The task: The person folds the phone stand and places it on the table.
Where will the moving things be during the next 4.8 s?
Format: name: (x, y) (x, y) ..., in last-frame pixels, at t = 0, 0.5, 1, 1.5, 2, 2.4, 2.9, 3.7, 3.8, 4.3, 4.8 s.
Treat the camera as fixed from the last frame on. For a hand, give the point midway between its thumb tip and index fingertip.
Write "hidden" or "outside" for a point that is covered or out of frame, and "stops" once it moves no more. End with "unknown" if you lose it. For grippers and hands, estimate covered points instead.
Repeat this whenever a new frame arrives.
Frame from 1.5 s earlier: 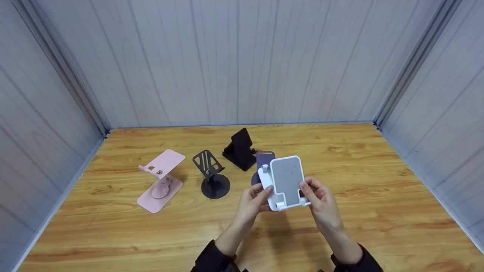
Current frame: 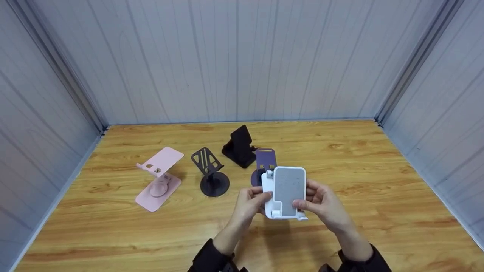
left hand: (271, 192) (271, 192) (273, 193) (272, 192) (273, 192) (277, 195) (278, 198) (281, 202) (281, 202) (281, 202) (276, 196)
right hand: (286, 192) (288, 190) (286, 188) (285, 188) (287, 185) (290, 183) (291, 184) (294, 184) (297, 185) (300, 183) (297, 180)

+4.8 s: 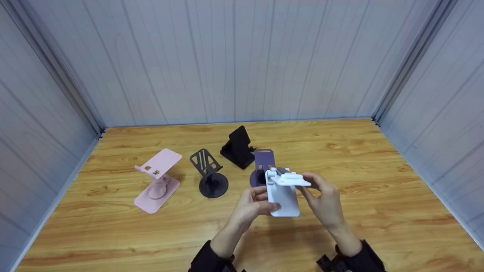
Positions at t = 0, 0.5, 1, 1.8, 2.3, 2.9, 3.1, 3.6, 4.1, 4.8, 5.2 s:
left hand: (275, 196) (272, 194) (272, 195) (271, 197) (271, 196) (267, 195) (267, 194) (268, 194) stops
right hand: (296, 180) (296, 183) (297, 186) (295, 189) (293, 193) (287, 194) (286, 196) (285, 196) (287, 192) stops

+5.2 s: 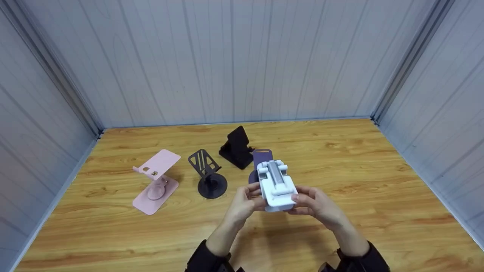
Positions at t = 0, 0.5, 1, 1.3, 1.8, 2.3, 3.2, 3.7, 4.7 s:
white phone stand: (277, 186) (281, 181) (282, 182) (281, 182) (280, 183) (280, 183) (281, 184) (286, 186) (289, 179)
right hand: (286, 191) (289, 187) (289, 189) (288, 190) (285, 191) (285, 194) (288, 187) (290, 188) (293, 181)

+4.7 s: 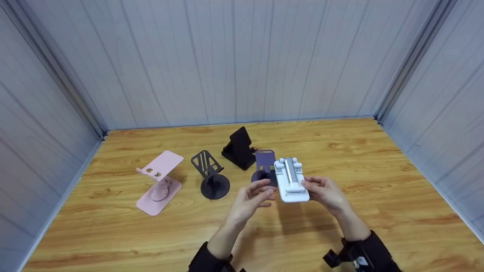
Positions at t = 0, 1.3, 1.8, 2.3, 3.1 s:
white phone stand: (291, 180) hidden (343, 161) stops
left hand: (269, 185) (240, 177) (243, 182) (244, 188) unknown

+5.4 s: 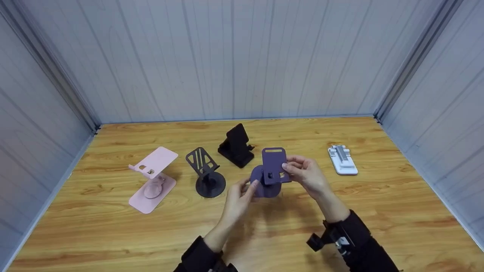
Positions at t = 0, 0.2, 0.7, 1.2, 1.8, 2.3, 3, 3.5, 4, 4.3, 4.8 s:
purple phone stand: (270, 173) (270, 174) (272, 178) (271, 179) (272, 184) (270, 188) (267, 191) (265, 192) (263, 193) (264, 192) (268, 189)
right hand: (278, 163) (279, 165) (283, 170) (282, 176) (282, 182) (280, 185) (274, 192) (272, 197) (269, 199) (271, 197) (275, 189)

